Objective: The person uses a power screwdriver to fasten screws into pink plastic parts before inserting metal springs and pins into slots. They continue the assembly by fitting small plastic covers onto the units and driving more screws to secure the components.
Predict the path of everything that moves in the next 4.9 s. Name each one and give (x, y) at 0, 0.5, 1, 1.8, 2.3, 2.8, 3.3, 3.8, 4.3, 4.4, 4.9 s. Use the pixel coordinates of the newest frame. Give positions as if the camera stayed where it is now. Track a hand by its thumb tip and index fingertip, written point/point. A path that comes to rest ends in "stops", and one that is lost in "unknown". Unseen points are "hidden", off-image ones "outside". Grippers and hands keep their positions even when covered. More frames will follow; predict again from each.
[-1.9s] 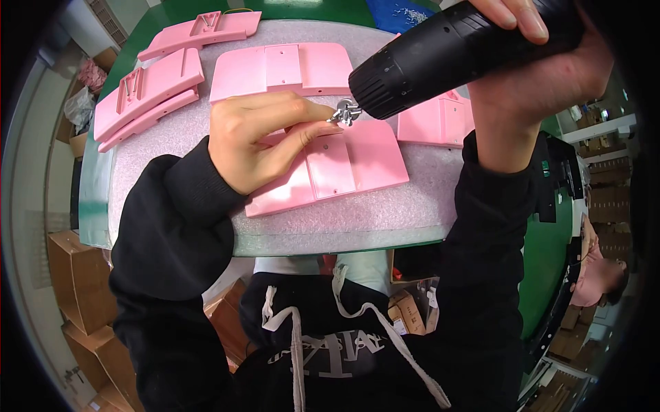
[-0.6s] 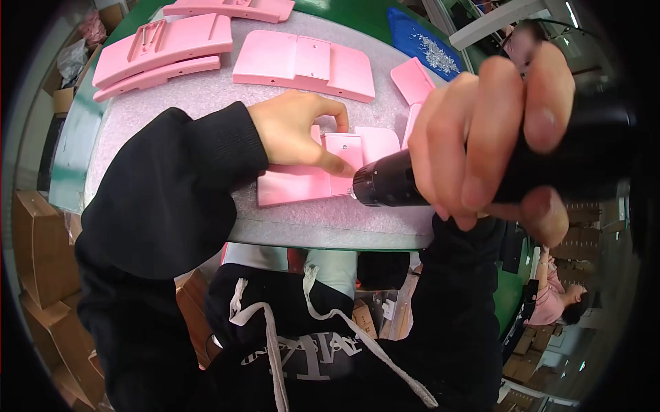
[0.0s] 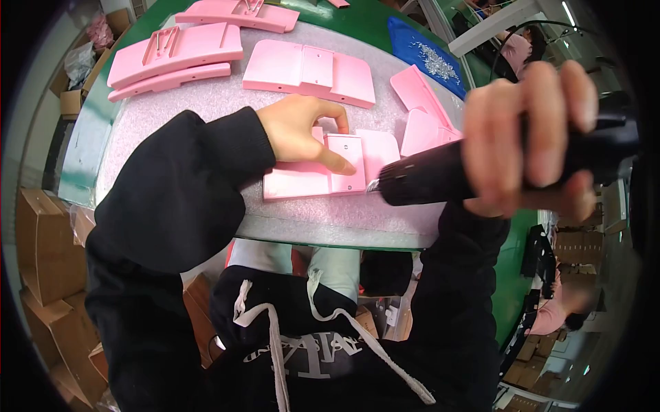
black power screwdriver: (500, 160) (570, 169) (565, 144) (549, 128) (545, 126) (542, 133) (521, 122) (473, 120) (480, 156) (474, 160) (460, 171)
pink plastic panel: (333, 165) (437, 102) (423, 90) stops
pink plastic panel: (311, 71) (311, 71) (335, 82) (399, 185) (399, 185) (399, 185) (364, 185) (349, 199) (343, 196) stops
left hand: (347, 173)/(337, 141) (431, 85)/(419, 69) (326, 102)/(338, 57) (453, 124)/(472, 119) (456, 125)/(460, 124) (450, 127)/(453, 119) (355, 173)/(332, 144) (362, 196)/(361, 169) (355, 193)/(366, 165) (350, 193)/(360, 164) (350, 193)/(357, 162)
right hand: (568, 210)/(583, 122) (628, 203)/(626, 186) unknown

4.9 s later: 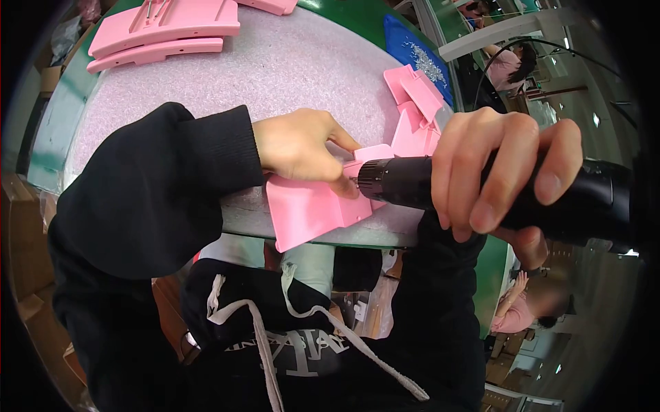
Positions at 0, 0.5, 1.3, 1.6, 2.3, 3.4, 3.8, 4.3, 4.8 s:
black power screwdriver: (495, 187) (499, 136) (504, 138) (500, 142) (498, 153) (492, 161) (481, 177) (492, 202) (431, 78)
pink plastic panel: (332, 196) (345, 165) (345, 165) (345, 165) (345, 165) (345, 165) (343, 165) (341, 165) (341, 186)
left hand: (344, 192)/(349, 159) (384, 162)/(395, 126) (375, 105)/(376, 100) (378, 144)/(383, 131) (383, 140)/(379, 137) (369, 159)/(359, 116) (348, 172)/(328, 129) (342, 170)/(335, 131) (363, 206)/(328, 159)
right hand: (517, 254)/(554, 190) (588, 154)/(578, 101) (595, 160)/(588, 119) (595, 171)/(586, 127) (597, 209)/(596, 157) (583, 209)/(589, 136) (546, 219)/(567, 141) (509, 266)/(544, 207) (521, 53)/(510, 41)

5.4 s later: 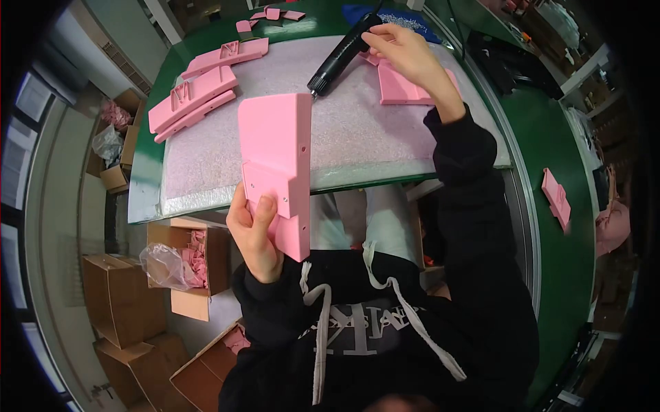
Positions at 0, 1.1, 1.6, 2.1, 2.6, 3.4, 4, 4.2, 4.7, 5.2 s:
pink plastic panel: (373, 54) (373, 54) (373, 54) (373, 54) (373, 54) (417, 57) (425, 108) (269, 256) (309, 269) (304, 268)
pink plastic panel: (276, 177) (321, 238) (249, 346) hidden hidden hidden hidden hidden hidden hidden
pink plastic panel: (412, 87) (412, 87) (428, 92) (409, 145) (300, 258) (262, 352) hidden hidden hidden hidden
left hand: (258, 191)/(263, 172) (327, 277)/(299, 228) (248, 349)/(242, 347) (240, 330)/(232, 329) (304, 284)/(302, 257) (273, 353)/(272, 357) (233, 325)/(231, 320) (244, 308)/(247, 254) (281, 280)/(293, 249) (300, 282)/(290, 254)
right hand: (360, 42)/(365, 34) (349, 265)/(331, 225) (443, 113)/(446, 75) (416, 209)/(441, 140) (345, 257)/(322, 252) (437, 73)/(441, 61) (465, 150)/(464, 141) (304, 270)/(301, 268) (311, 234)/(294, 218) (364, 241)/(339, 251)

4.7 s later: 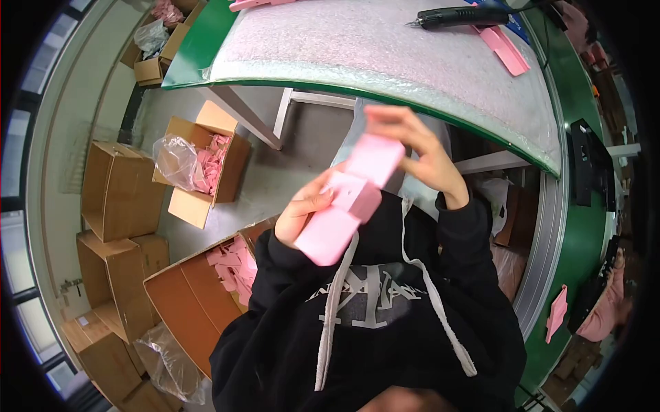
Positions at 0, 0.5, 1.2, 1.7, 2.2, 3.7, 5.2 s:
pink plastic panel: (351, 198) (377, 185) (268, 187) (266, 182) (207, 221) (311, 218) hidden
pink plastic panel: (501, 47) (501, 47) (501, 47) (501, 47) (501, 47) (501, 47) (348, 172)
pink plastic panel: (557, 313) (557, 313) (544, 331) (583, 218) outside stops
pink plastic panel: hidden hidden (540, 331) (576, 213) outside outside outside
left hand: (330, 192)/(349, 165) (350, 203)/(346, 168) (268, 178)/(253, 147) (256, 189)/(243, 153) (201, 232)/(188, 205) (299, 246)/(292, 205) (379, 170)/(371, 137)
right hand: (388, 150)/(374, 125) (437, 182)/(404, 184) (532, 348)/(554, 329) (573, 249)/(596, 205) (408, 2)/outside (368, 211)/(339, 213) (435, 160)/(402, 142)

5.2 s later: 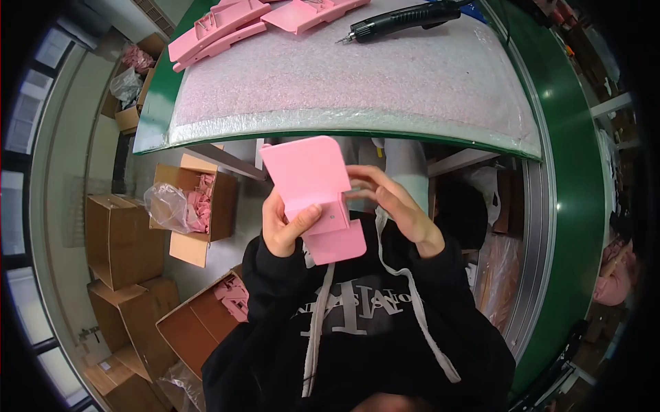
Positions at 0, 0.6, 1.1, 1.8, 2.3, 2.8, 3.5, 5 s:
pink plastic panel: (315, 201) (223, 247) (237, 298) hidden hidden hidden hidden hidden
left hand: (316, 209)/(311, 175) (218, 248)/(209, 233) (255, 300)/(254, 302) (333, 163)/(331, 148) (242, 192)/(235, 177) (290, 242)/(284, 224) (226, 212)/(213, 193) (333, 25)/outside
right hand: (374, 186)/(343, 173) (407, 167)/(373, 161) (362, 191)/(346, 196) (346, 190)/(341, 191) (345, 183)/(341, 188) (355, 186)/(352, 190) (356, 186)/(352, 190) (434, 4)/(426, 30)

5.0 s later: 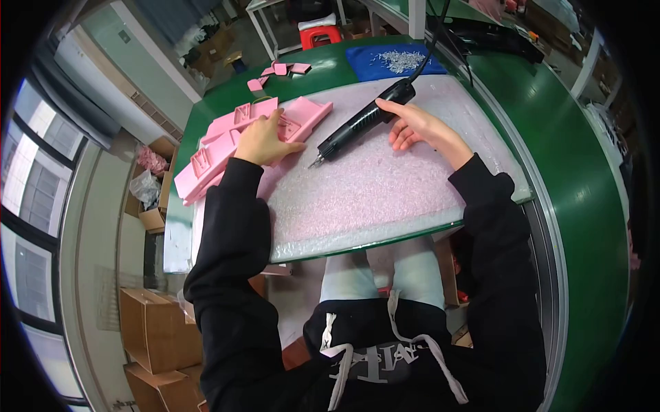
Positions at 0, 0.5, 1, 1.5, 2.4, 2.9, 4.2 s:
pink plastic panel: (291, 124) (294, 130) (278, 123) (244, 100) (289, 130) (305, 139) (283, 146)
small pink slotted insert: (300, 68) (300, 68) (300, 68) (283, 69) (297, 143) (305, 139) (297, 134)
left hand: (303, 148)/(281, 115) (288, 121)/(280, 114) (258, 112)/(253, 112) (216, 103)/(228, 99) (265, 134)/(278, 122) (299, 136)/(310, 124) (306, 140)/(270, 107)
right hand: (379, 98)/(385, 119) (377, 102)/(402, 120) (289, 68)/(313, 64) (283, 67)/(285, 60) (322, 149)/(311, 141) (331, 137)/(316, 134) (296, 141)/(300, 136)

